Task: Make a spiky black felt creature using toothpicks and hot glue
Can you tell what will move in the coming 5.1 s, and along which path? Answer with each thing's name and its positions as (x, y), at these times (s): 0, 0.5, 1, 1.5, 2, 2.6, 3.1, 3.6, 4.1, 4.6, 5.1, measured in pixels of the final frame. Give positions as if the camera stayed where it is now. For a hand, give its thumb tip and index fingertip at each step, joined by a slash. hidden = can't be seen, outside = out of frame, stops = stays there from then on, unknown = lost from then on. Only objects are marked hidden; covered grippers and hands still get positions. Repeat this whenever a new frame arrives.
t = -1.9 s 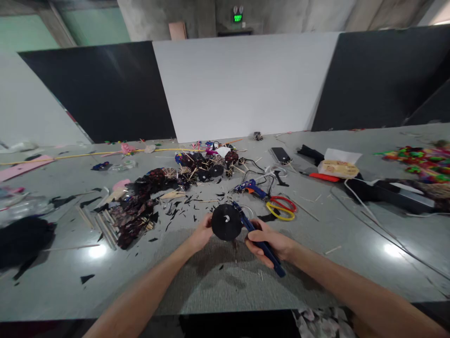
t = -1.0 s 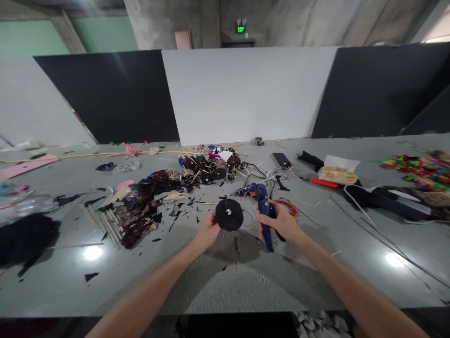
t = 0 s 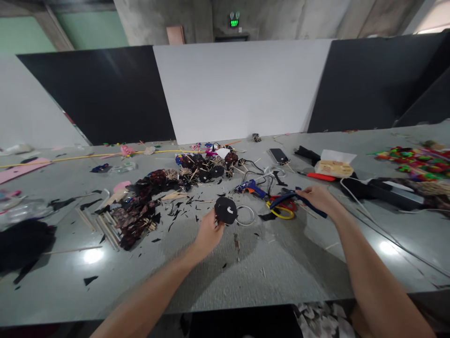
dark blue long-handled cutters: (289, 193) (293, 194) (306, 194) stops
blue hot glue gun: (252, 188) (252, 188) (250, 186) (260, 177) (259, 188) (251, 192) (251, 192) (251, 193) (251, 193) (250, 193) (268, 176)
left hand: (224, 220)/(227, 217) (223, 222)/(226, 220) (225, 210)/(224, 216) (232, 213)/(230, 223) (228, 218)/(226, 225) (232, 214)/(228, 225) stops

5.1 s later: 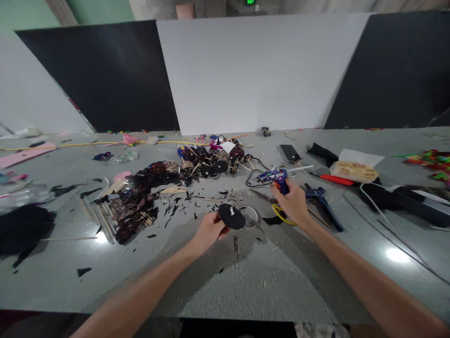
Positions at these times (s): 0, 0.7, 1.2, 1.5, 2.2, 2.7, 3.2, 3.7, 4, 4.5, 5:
black felt disc creature piece: (231, 216) (232, 217) (234, 220) (233, 221) (231, 218) (232, 218) (231, 216) (223, 207) (227, 214) (229, 221) (232, 219)
left hand: (233, 216)/(227, 226) (226, 228)/(226, 230) (227, 230)/(230, 229) (227, 230)/(230, 230) (226, 228)/(225, 232) (230, 222)/(226, 229) (228, 223)/(226, 228) (219, 217)/(220, 220) (221, 226)/(226, 220) (223, 230)/(230, 224) (227, 227)/(235, 228)
right hand: (272, 186)/(277, 189) (256, 212)/(249, 211) (250, 222)/(241, 218) (250, 223)/(240, 220) (248, 230)/(237, 224) (248, 228)/(235, 223) (249, 229)/(235, 223) (247, 222)/(239, 221) (241, 221)/(240, 220) (241, 224)/(241, 225) (243, 223)/(242, 226)

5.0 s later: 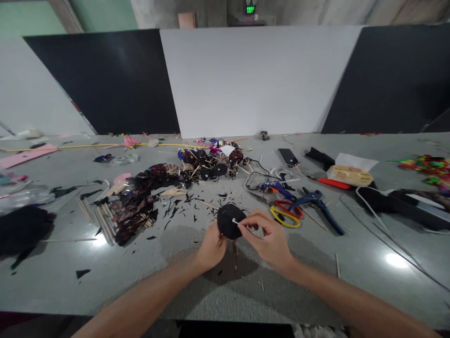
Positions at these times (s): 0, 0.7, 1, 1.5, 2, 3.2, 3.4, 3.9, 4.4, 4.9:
black felt disc creature piece: (231, 221) (232, 222) (232, 222) (232, 223) (232, 225) (232, 227) (231, 226) (231, 226) (231, 228) (234, 230)
left hand: (226, 229)/(234, 230) (233, 224)/(236, 221) (234, 225)/(237, 219) (235, 229)/(238, 221) (235, 230)/(238, 223) (233, 230)/(234, 231) (232, 230)/(234, 232) (232, 232)/(235, 232) (232, 233)/(235, 232) (232, 237)/(237, 236)

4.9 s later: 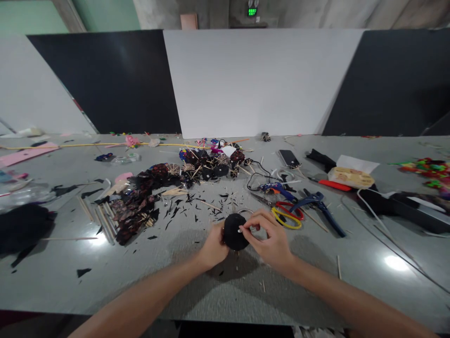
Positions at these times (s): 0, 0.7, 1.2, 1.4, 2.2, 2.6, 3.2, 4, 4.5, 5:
left hand: (234, 238)/(239, 237) (233, 231)/(239, 230) (233, 236)/(243, 229) (232, 236)/(243, 228) (231, 232)/(236, 234) (230, 232)/(236, 234) (234, 231)/(238, 228) (232, 234)/(237, 232) stops
right hand: (245, 226)/(247, 230) (240, 231)/(243, 228) (241, 230)/(239, 227) (242, 228)/(239, 226) (242, 227)/(238, 227) (243, 226)/(239, 227) (245, 227)/(241, 227) (246, 229)/(243, 229) (247, 230)/(242, 223) (243, 227)/(241, 226)

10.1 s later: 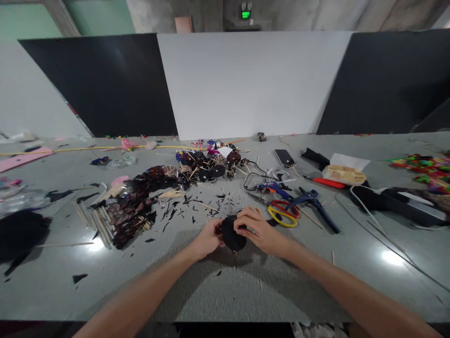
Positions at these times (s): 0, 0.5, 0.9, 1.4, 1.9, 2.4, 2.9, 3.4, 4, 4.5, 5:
black felt disc creature piece: (233, 233) (233, 231) (234, 230) (232, 226) (231, 225) (233, 226) (233, 225) (232, 224) (233, 227) (234, 228) (231, 223)
left hand: (235, 239)/(232, 236) (234, 238)/(232, 234) (236, 237)/(233, 232) (234, 231)/(227, 230) (233, 231)/(228, 226) (230, 236)/(236, 230) (229, 235)/(232, 231) (228, 235)/(233, 230) (230, 237)/(235, 234) (228, 237)/(233, 236) (225, 234)/(232, 232)
right hand: (237, 231)/(235, 231) (237, 230)/(234, 228) (237, 229)/(233, 222) (244, 218)/(241, 221) (277, 184)/(271, 184) (240, 227)/(237, 226) (242, 221)/(241, 223) (242, 220)/(241, 221) (241, 223)/(240, 224) (242, 222)/(240, 222) (264, 191)/(264, 193)

